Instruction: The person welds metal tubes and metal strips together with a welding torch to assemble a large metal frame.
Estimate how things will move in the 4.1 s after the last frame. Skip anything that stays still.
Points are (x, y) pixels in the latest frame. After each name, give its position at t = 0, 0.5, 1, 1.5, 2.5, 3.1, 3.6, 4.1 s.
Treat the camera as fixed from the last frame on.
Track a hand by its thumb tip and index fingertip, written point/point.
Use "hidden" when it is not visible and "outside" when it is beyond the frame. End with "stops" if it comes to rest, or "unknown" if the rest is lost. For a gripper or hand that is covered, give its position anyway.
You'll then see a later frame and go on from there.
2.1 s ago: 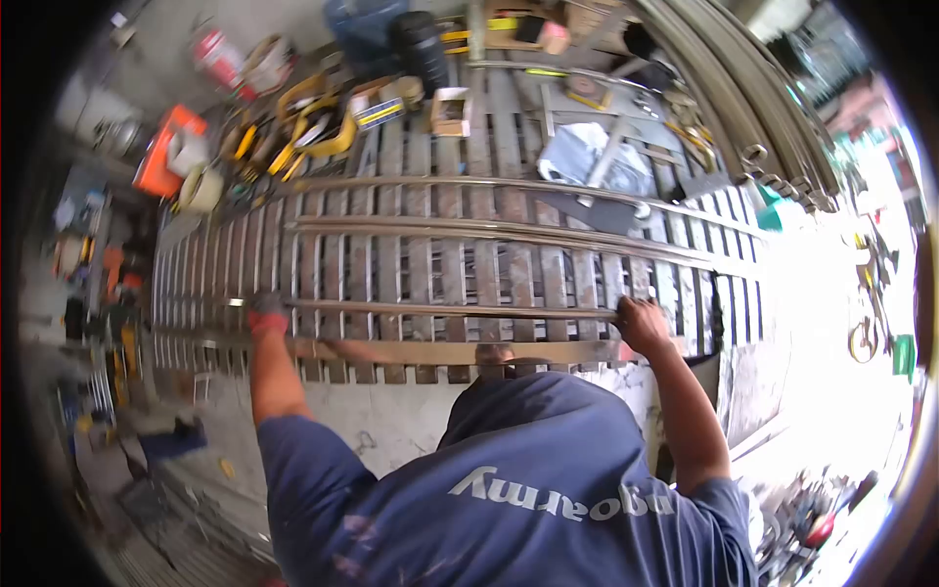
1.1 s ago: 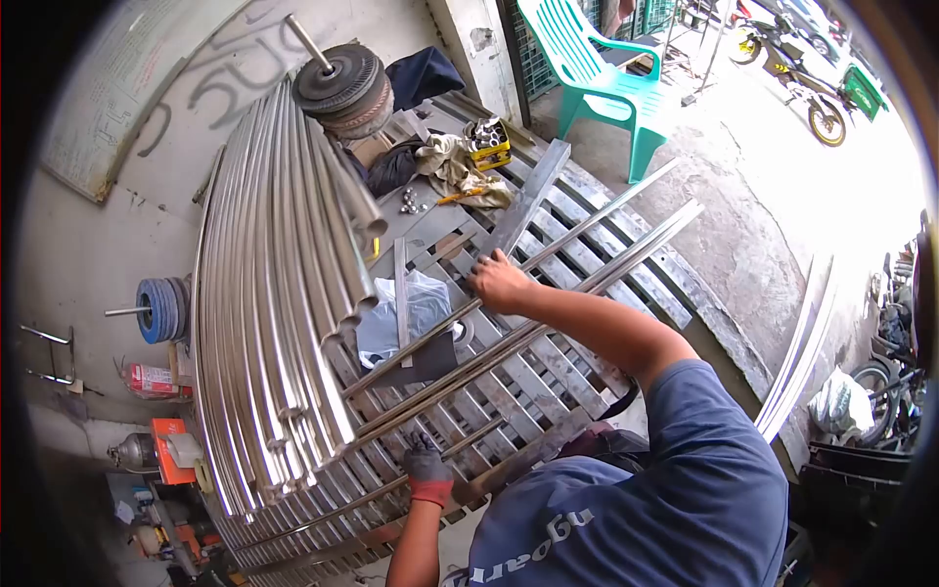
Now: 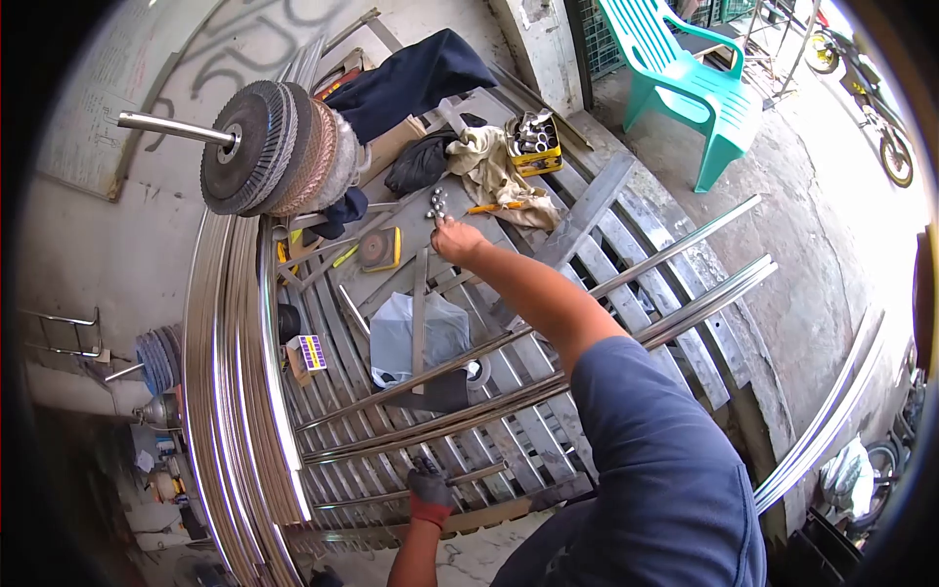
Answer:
thin stainless steel tube: (367, 499) (346, 518) (358, 535) (383, 515) (407, 509) stops
small round steel end cap: (439, 220) (576, 336) (542, 424) (517, 478) (510, 468) (508, 470) stops
black welding torch: (626, 414) (626, 414) (626, 414) (626, 414) (626, 414) (630, 410) (639, 418) (600, 461)
left hand: (424, 458)/(430, 466) (444, 472)/(426, 459) (471, 497)/(452, 477) (504, 473)/(499, 462) (512, 470)/(495, 451) stops
right hand: (441, 239)/(446, 239) (574, 341)/(562, 323) (596, 502)/(595, 493) (517, 484)/(514, 471) (516, 468)/(514, 461) (630, 438)/(654, 410) (639, 443)/(661, 419) (612, 480)/(610, 459)

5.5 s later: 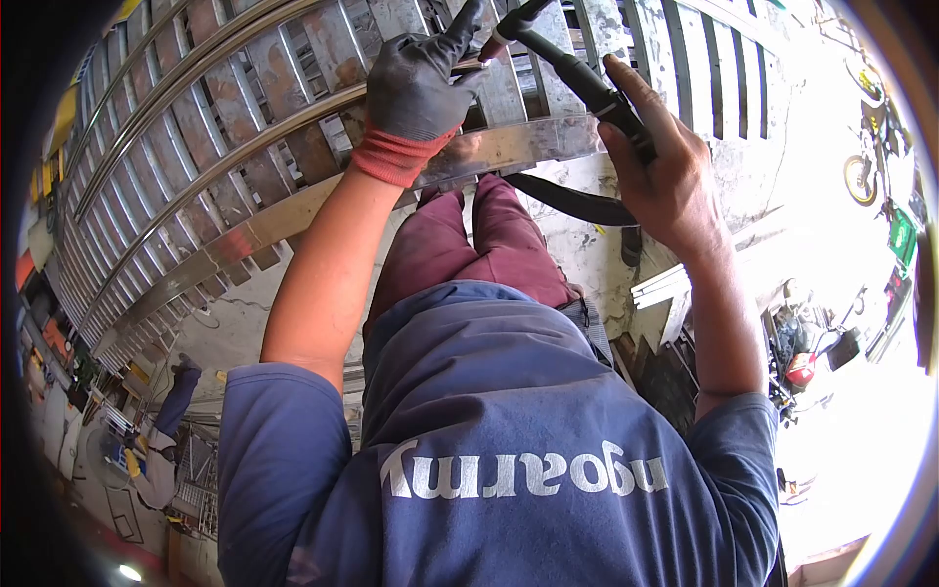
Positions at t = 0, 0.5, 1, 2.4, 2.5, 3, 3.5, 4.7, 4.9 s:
thin stainless steel tube: (242, 153) (241, 154) (242, 152) (243, 169) (243, 170) (247, 168) (245, 173) (242, 176) (240, 181)
small round steel end cap: (486, 63) (486, 64) (486, 64) (489, 75) stops
black welding torch: (584, 82) (581, 82) (579, 82) (648, 110) (646, 111) (594, 101) (581, 95) (620, 100) (612, 101)
left hand: (477, 69)/(483, 6) (476, 65)/outside (482, 59)/outside (477, 86)/(473, 12) (473, 85)/(476, 16) (488, 83)/(461, 15) (493, 73)/(473, 1) (434, 103)/(440, 63) (436, 102)/(437, 76)
right hand: (607, 130)/(610, 60) (604, 130)/(608, 61) (602, 130)/(604, 61) (662, 166)/(708, 104) (661, 167)/(701, 103) (624, 155)/(630, 83) (612, 146)/(613, 75) (645, 158)/(670, 88) (637, 159)/(654, 88)

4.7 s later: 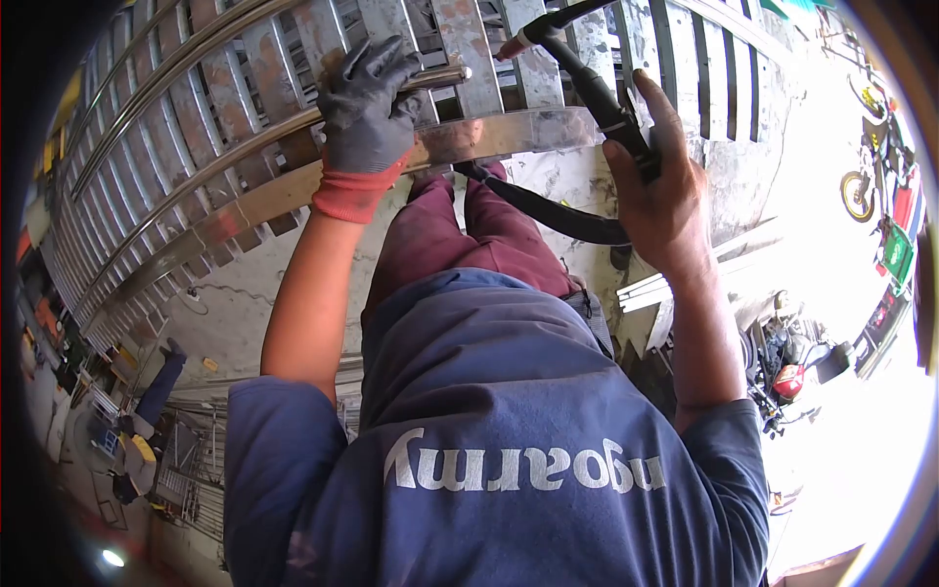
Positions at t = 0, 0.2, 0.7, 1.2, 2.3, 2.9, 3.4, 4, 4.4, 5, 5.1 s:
black welding torch: (593, 91) (585, 92) (561, 92) (551, 94) (562, 92) (553, 92) (551, 91) (550, 92) (548, 91) (589, 88) (588, 90)
left hand: (413, 94)/(419, 55) (415, 93)/(415, 67) (417, 97)/(416, 73) (417, 97)/(415, 77) (419, 97)/(415, 77) (416, 98)/(415, 76) (418, 98)/(417, 76) (417, 98)/(416, 76) (413, 99)/(414, 76) (430, 94)/(423, 68) (428, 96)/(423, 71)
right hand: (615, 148)/(642, 77) (607, 149)/(625, 77) (589, 147)/(594, 77) (582, 147)/(582, 76) (590, 144)/(597, 75) (582, 144)/(582, 72) (581, 144)/(580, 73) (582, 143)/(577, 71) (580, 146)/(572, 76) (615, 142)/(636, 64) (612, 144)/(631, 69)

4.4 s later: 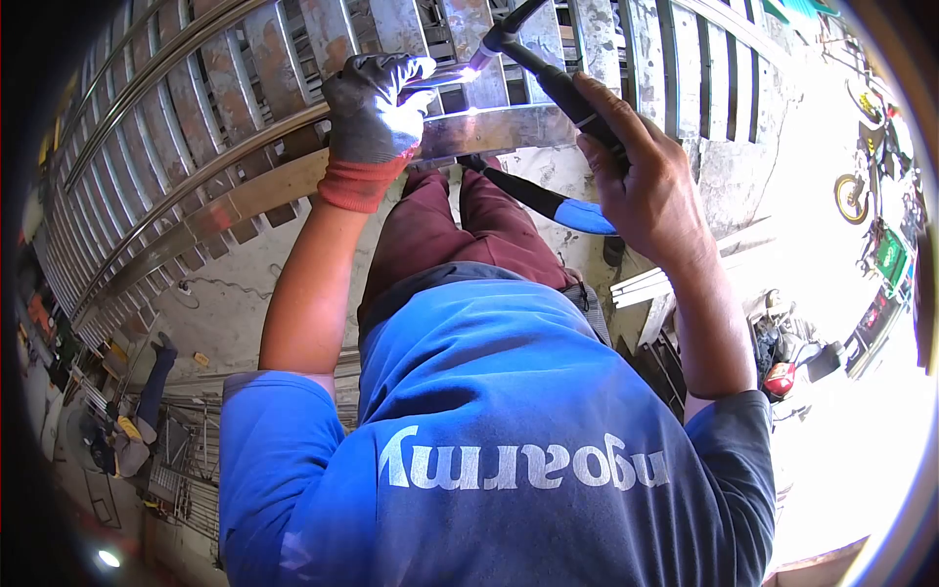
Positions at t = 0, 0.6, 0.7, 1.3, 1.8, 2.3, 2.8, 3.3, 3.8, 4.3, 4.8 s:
thin stainless steel tube: (227, 156) (230, 156) (231, 156) (231, 160) (227, 162) (233, 149) (230, 138) (229, 129) stops
black welding torch: (559, 87) (599, 86) (598, 88) (576, 93) (595, 88) (606, 104) (602, 98) (592, 85) (570, 85) (566, 84) (596, 79)
left hand: (418, 91)/(422, 67) (437, 85)/(431, 59) (434, 87)/(431, 62) (428, 88)/(430, 66) (414, 87)/(482, 58) (451, 78)/(438, 55) (431, 75)/(432, 50) (430, 74)/(421, 51) (429, 73)/(424, 52) (434, 81)/(428, 50) (437, 77)/(427, 49)
right hand: (588, 143)/(584, 73) (622, 139)/(647, 65) (620, 142)/(641, 69) (601, 147)/(608, 80) (613, 142)/(629, 74) (619, 156)/(641, 93) (618, 150)/(641, 86) (610, 135)/(628, 69) (596, 138)/(603, 70) (592, 137)/(596, 67) (611, 135)/(647, 60)

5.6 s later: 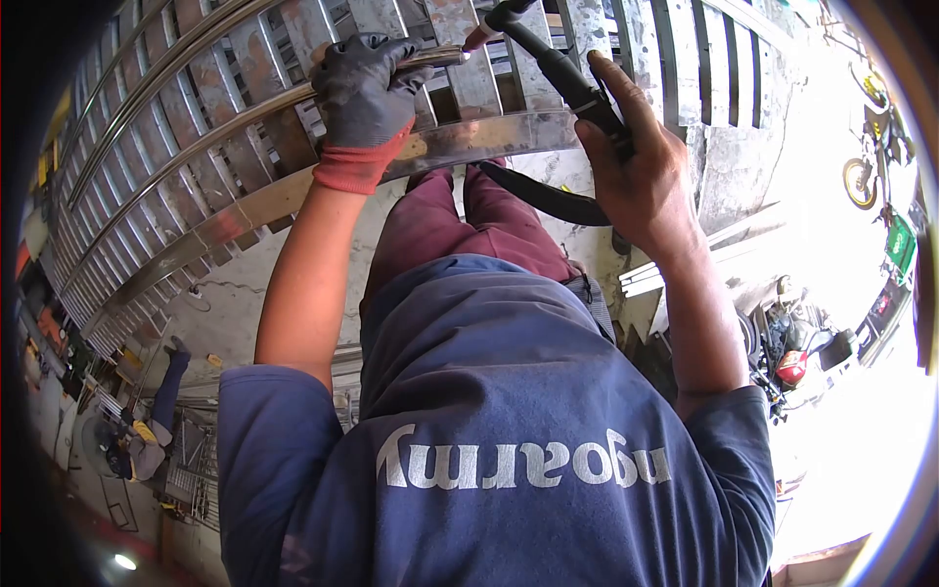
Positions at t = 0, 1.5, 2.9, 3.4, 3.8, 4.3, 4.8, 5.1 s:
thin stainless steel tube: (223, 131) (224, 126) (219, 114) (220, 112) (220, 110) (216, 103) stops
small round steel end cap: (464, 54) (464, 52) (462, 41) (462, 41) (464, 39) (463, 27) stops
black welding torch: (565, 76) (573, 71) (518, 47) (524, 47) (573, 54) (548, 47) (521, 35) (531, 34)
left hand: (433, 69)/(422, 43) (421, 65)/(411, 38) (421, 42)/(414, 31) (418, 42)/(416, 32) (418, 50)/(403, 25) (410, 36)/(405, 20) stops
right hand: (588, 129)/(596, 58) (598, 127)/(641, 45) (573, 119)/(579, 46) (574, 121)/(596, 44) (599, 119)/(645, 43) (585, 106)/(603, 37) (570, 100)/(582, 34) (577, 95)/(601, 31)

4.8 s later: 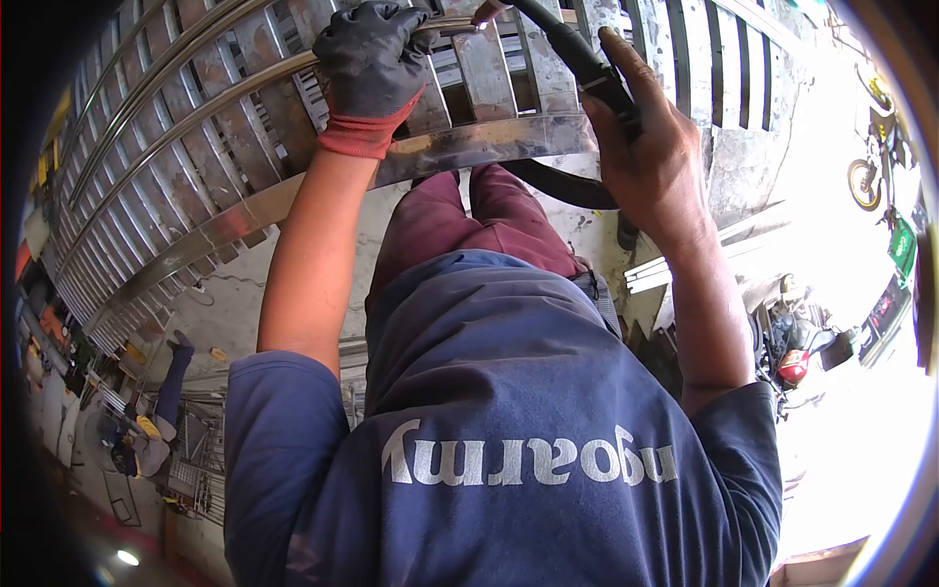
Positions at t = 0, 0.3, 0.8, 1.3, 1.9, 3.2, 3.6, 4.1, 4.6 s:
thin stainless steel tube: (223, 100) (222, 101) (167, 151) (123, 245) (123, 245) (85, 339) (78, 378) (83, 391) (132, 339)
small round steel end cap: (480, 23) (480, 23) (486, 25) (492, 28) (492, 28) hidden hidden hidden (727, 166)
black welding torch: (578, 56) (586, 52) (798, 173) (818, 137) (720, 54) (760, 111) stops
left hand: (422, 33)/(417, 16) (425, 33)/(420, 13) (516, 46)/outside (541, 147)/(518, 80) (422, 326)/(381, 319) (633, 175)/(608, 134) (694, 153)/(681, 147) (700, 190)/(679, 134) (803, 402)/(808, 391)
right hand: (590, 104)/(604, 38) (597, 99)/(623, 35) (743, 212)/(801, 179) (773, 144)/(810, 116) (662, 82)/(712, 37) (362, 241)/(331, 142) (271, 269)/(220, 213) (286, 226)/(255, 218) (345, 339)/(302, 300)

